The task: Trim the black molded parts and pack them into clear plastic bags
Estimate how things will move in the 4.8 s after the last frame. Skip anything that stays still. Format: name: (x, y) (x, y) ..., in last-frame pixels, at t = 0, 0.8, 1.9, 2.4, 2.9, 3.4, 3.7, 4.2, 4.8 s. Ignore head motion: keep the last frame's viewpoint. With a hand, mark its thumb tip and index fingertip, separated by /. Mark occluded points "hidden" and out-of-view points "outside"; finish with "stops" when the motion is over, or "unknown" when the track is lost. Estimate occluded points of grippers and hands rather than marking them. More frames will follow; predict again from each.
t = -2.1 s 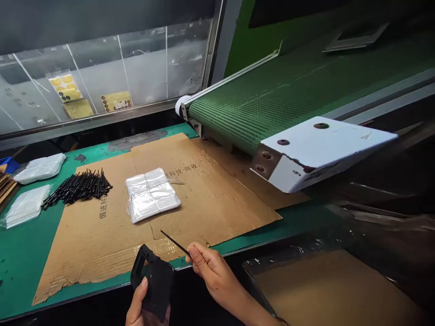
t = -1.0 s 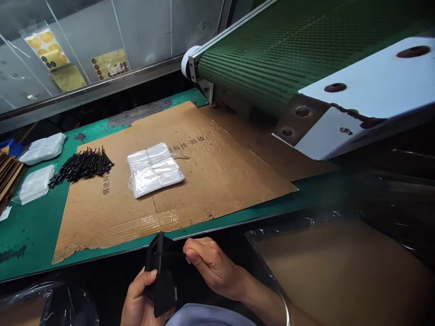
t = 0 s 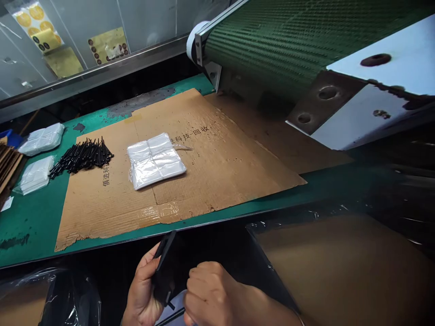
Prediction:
black molded plastic part: (164, 267) (180, 288) (174, 288) (186, 246) (178, 279) (168, 269) (173, 273) (171, 281) (153, 273)
thin black trimming tool: (174, 315) (181, 247) (194, 260) (188, 257) (181, 254) (183, 306) (188, 263) (181, 250) (230, 171)
left hand: (171, 257)/(172, 241) (168, 269)/(167, 250) (169, 267)/(173, 254) (150, 249)/(155, 228) (171, 256)/(168, 239) (166, 255)/(165, 251) (164, 255)/(160, 237) (168, 273)/(171, 245) (166, 257)/(172, 241)
right hand: (184, 307)/(200, 313) (196, 249)/(201, 269) (208, 269)/(201, 282) (201, 261)/(201, 269) (195, 253)/(199, 271) (192, 300)/(207, 311) (203, 272)/(201, 289) (194, 252)/(197, 271) (235, 171)/(238, 178)

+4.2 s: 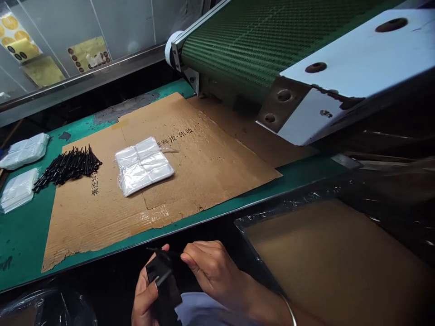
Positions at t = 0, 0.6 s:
black molded plastic part: (164, 287) (146, 282)
thin black trimming tool: (171, 254) (214, 171)
left hand: (160, 279)/(162, 249) (158, 263)/(163, 245)
right hand: (182, 254)/(188, 273) (218, 170)/(222, 177)

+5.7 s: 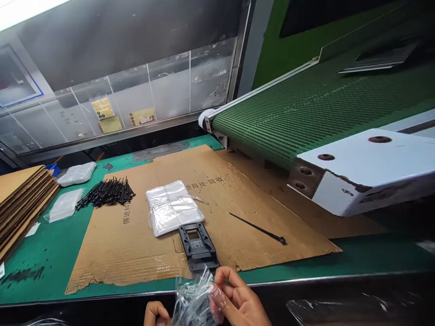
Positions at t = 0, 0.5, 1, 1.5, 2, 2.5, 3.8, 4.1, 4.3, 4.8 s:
black molded plastic part: (198, 246) (198, 246) (213, 246) (223, 269) outside (176, 296) (169, 273) (167, 271) (160, 274) (180, 276)
clear plastic bag: hidden (160, 292) (153, 290) (155, 271) (173, 267) (169, 265) (172, 275) (174, 273) (168, 270) (189, 281)

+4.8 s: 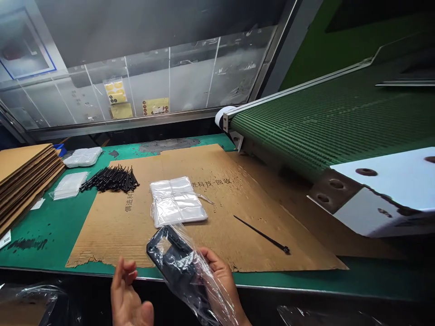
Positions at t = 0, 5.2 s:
right hand: (185, 261)/(189, 259) (271, 237)/(272, 248)

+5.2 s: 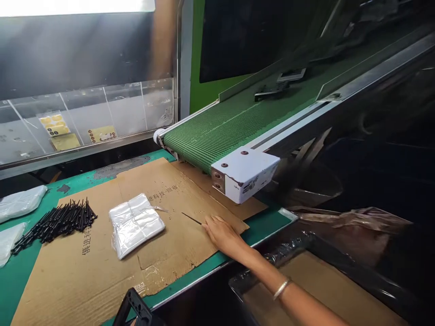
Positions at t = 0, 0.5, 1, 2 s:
thin black trimming tool: (198, 223) (151, 321) outside outside
right hand: (204, 225)/(206, 233) (156, 312)/outside outside outside

